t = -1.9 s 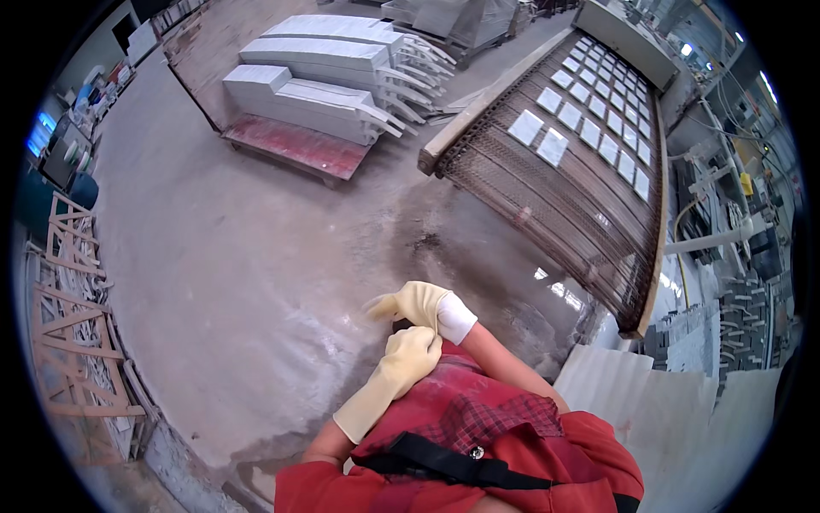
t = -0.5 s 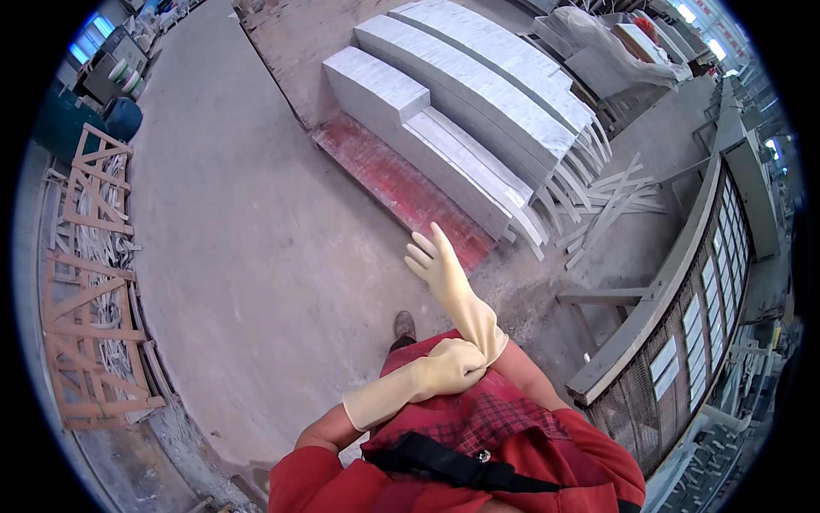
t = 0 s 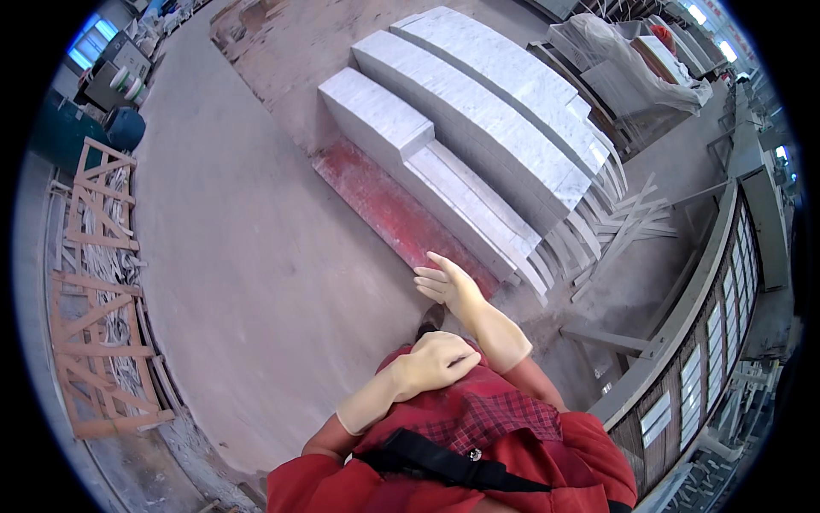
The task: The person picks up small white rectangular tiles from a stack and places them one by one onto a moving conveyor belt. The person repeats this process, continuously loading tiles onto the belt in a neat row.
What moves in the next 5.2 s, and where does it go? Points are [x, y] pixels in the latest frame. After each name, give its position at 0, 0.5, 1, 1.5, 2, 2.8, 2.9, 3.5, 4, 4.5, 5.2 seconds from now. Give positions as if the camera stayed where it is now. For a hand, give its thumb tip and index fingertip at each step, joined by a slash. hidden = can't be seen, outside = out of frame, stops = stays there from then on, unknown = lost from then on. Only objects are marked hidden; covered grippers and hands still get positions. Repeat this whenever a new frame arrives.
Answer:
stack of white marble tiles: hidden hidden [420, 125] [411, 139] [417, 145] [419, 183] [421, 204] [451, 386] [498, 463] [592, 489] [622, 473]
left hand: [473, 359]/[467, 360] [465, 270]/[468, 260] [423, 152]/[418, 130] [428, 140]/[428, 126] [427, 157]/[432, 129] [421, 180]/[415, 168] [421, 199]/[422, 193] [456, 377]/[463, 386] [516, 466]/[507, 469] [606, 489]/[595, 488] [625, 481]/[619, 463]
right hand: [447, 257]/[431, 253] [513, 326]/[516, 321] [497, 324]/[496, 326] [454, 291]/[455, 298] [437, 294]/[438, 301] [426, 286]/[421, 286] [427, 278]/[421, 277] [457, 407]/[450, 385] [496, 479]/[493, 456] [591, 502]/[585, 485] [641, 478]/[633, 470]

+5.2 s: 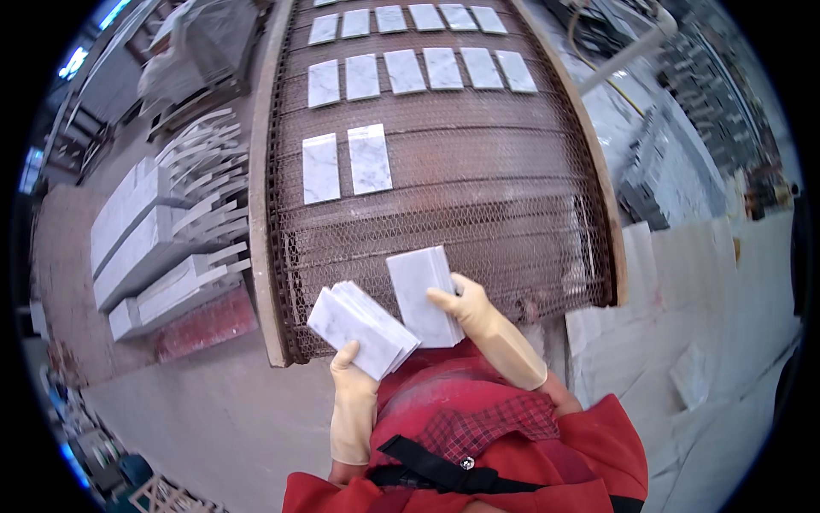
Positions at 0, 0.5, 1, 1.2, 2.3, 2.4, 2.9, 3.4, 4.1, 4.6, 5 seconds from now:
stack of white marble tiles: [361, 330] [380, 391] [379, 390] [385, 388] [401, 389] [401, 388] [405, 383] [409, 380] [406, 391] [399, 393] [397, 371]
white marble tile: [425, 296] [418, 155] [419, 152] [427, 152] [485, 139] [495, 138] [504, 140] [535, 136] [538, 142] stops
left hand: [347, 347]/[359, 316] [373, 413]/[374, 379] [372, 409]/[371, 376] [379, 408]/[380, 375] [398, 411]/[392, 376] [398, 411]/[393, 375] [402, 406]/[399, 370] [407, 402]/[404, 368] [403, 411]/[402, 377] [396, 417]/[392, 381] [399, 395]/[391, 336]
right hand: [426, 289]/[426, 281] [411, 143]/[422, 152] [412, 140]/[422, 145] [417, 139]/[424, 144] [481, 122]/[483, 133] [491, 122]/[493, 132] [507, 121]/[508, 129] [539, 118]/[547, 118] [397, 183]/[392, 149] [398, 195]/[397, 165] [418, 391]/[410, 364]

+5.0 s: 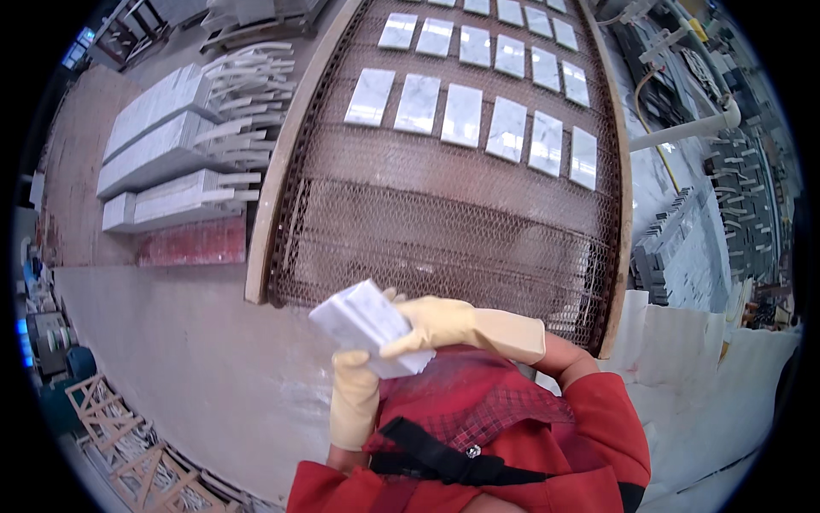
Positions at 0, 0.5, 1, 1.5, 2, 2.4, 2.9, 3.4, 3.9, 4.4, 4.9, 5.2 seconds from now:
stack of white marble tiles: [369, 328] [379, 317] [368, 318] [358, 264] [349, 210] [352, 204] [395, 204] [414, 212] [437, 211] hidden hidden hidden
white marble tile: hidden hidden hidden hidden hidden hidden hidden hidden hidden [484, 219] [487, 242] [487, 242]
white marble tile: hidden hidden hidden [296, 335] [281, 367] [269, 369] [294, 397] [324, 394] [340, 392] [350, 391] [357, 384] [392, 342]
left hand: [363, 354]/[376, 290] [368, 323]/[390, 288] [358, 319]/[366, 296] [281, 337]/[289, 309] [268, 366]/[276, 342] [259, 370]/[265, 345] [282, 399]/[286, 376] [315, 395]/[318, 368] [330, 395]/[334, 366] [341, 392]/[344, 364] [350, 386]/[356, 352] [382, 336]/[384, 313]
right hand: [386, 355]/[386, 327] [383, 323]/[386, 310] [374, 317]/[371, 310] [358, 254]/[361, 256] [345, 198]/[360, 203] [350, 191]/[362, 190] [388, 192]/[398, 191] [413, 196]/[416, 198] [444, 193]/[444, 197] [493, 197]/[492, 199] [440, 295]/[438, 293] [406, 347]/[403, 347]

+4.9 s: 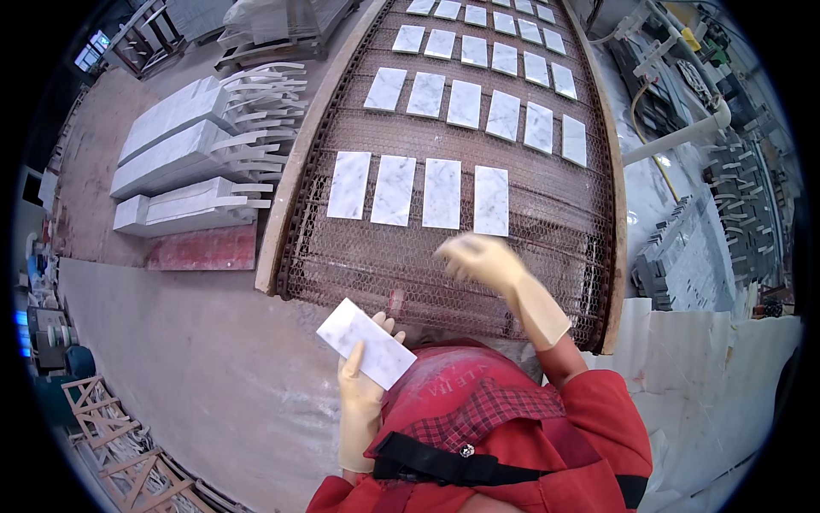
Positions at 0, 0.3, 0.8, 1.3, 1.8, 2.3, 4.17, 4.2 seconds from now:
white marble tile: [348, 185] [348, 185] [353, 180] [356, 174] stops
white marble tile: [393, 190] [393, 190] [393, 190] [393, 190] [398, 183] [405, 176] stops
white marble tile: [442, 194] [442, 194] [442, 194] [442, 194] [442, 194] [443, 189] [462, 181] [462, 181]
white marble tile: [366, 344] [403, 300] [467, 304] [454, 307] [491, 281] [497, 291] [534, 214] [531, 211]
left hand: [360, 341]/[367, 313] [395, 289]/[397, 274] [364, 206]/[351, 188] [374, 204]/[363, 185] [411, 215]/[404, 188] [459, 215]/[451, 188] [388, 334]/[380, 308] [383, 332]/[374, 306]
right hand: [451, 248]/[450, 253] [419, 301]/[415, 307] [477, 311]/[472, 317] [464, 314]/[460, 320] [500, 284]/[494, 292] [504, 296]/[498, 303] [555, 210]/[556, 210] [554, 210]/[554, 210]

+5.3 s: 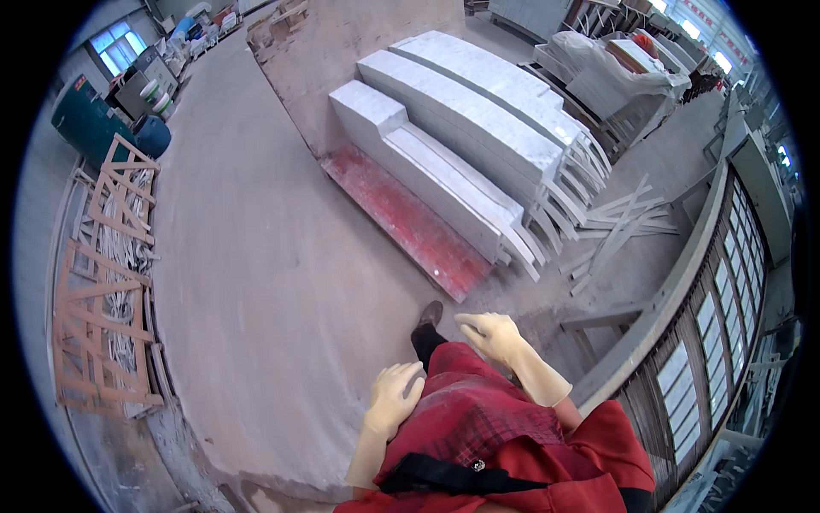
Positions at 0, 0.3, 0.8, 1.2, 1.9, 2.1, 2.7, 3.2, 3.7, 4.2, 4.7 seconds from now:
thick stack of white marble tiles: hidden hidden hidden [391, 113] [389, 125] [392, 126] [394, 129] [391, 149] [401, 146] [395, 155] [390, 156]
small stack of white marble tiles: hidden hidden hidden hidden hidden hidden hidden hidden [380, 89] [378, 102] [377, 107]
left hand: [420, 379]/[417, 364] [380, 297]/[374, 285] [358, 217]/[353, 205] [390, 128]/[388, 112] [407, 123]/[407, 120] [405, 129]/[406, 113] [395, 132]/[388, 120] [387, 139]/[398, 154] [393, 115]/[396, 118] [385, 117]/[394, 103] [393, 114]/[396, 112]
right hand: [465, 327]/[460, 317] [449, 263]/[447, 257] [443, 231]/[447, 232] [404, 202]/[411, 208] [393, 201]/[398, 210] [395, 198]/[400, 209] [398, 181]/[402, 192] [402, 139]/[390, 156] [407, 133]/[410, 157] [402, 143]/[399, 165] [398, 142]/[394, 166]

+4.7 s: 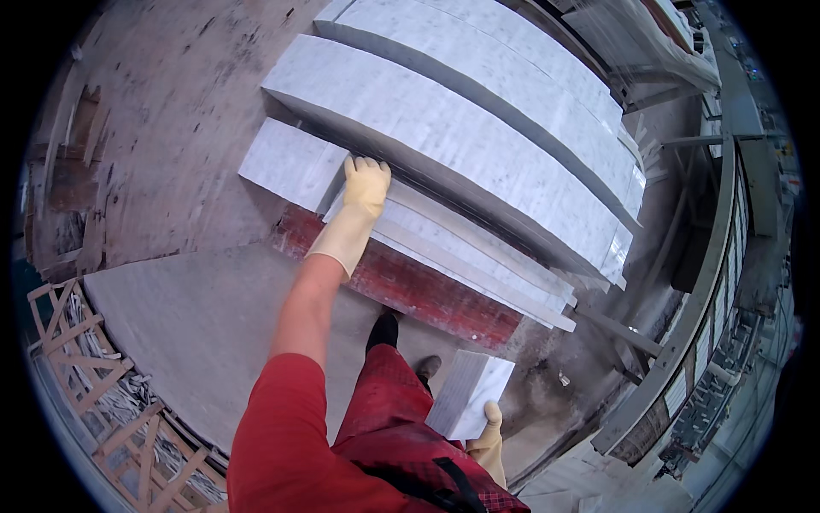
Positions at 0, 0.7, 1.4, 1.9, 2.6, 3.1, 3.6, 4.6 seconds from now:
thick stack of white marble tiles: [470, 395] [482, 413] outside outside [612, 508] [639, 497] [651, 481] [662, 456]
small stack of white marble tiles: [350, 195] [361, 228] [503, 483] [582, 480] [654, 431] [643, 413] [658, 433] [658, 433]
left hand: [373, 179]/[376, 168] [372, 246]/[357, 221] [492, 485]/[501, 463] [577, 484]/[578, 463] [655, 432]/[655, 420] [645, 416]/[644, 405] [653, 484]/[648, 471] [664, 467]/[660, 451]
right hand: [491, 404]/[468, 384] [505, 424]/[481, 401] outside/[529, 500] outside outside/[615, 498] [644, 503]/[638, 489] [656, 485]/[653, 468] [670, 453]/[665, 450]

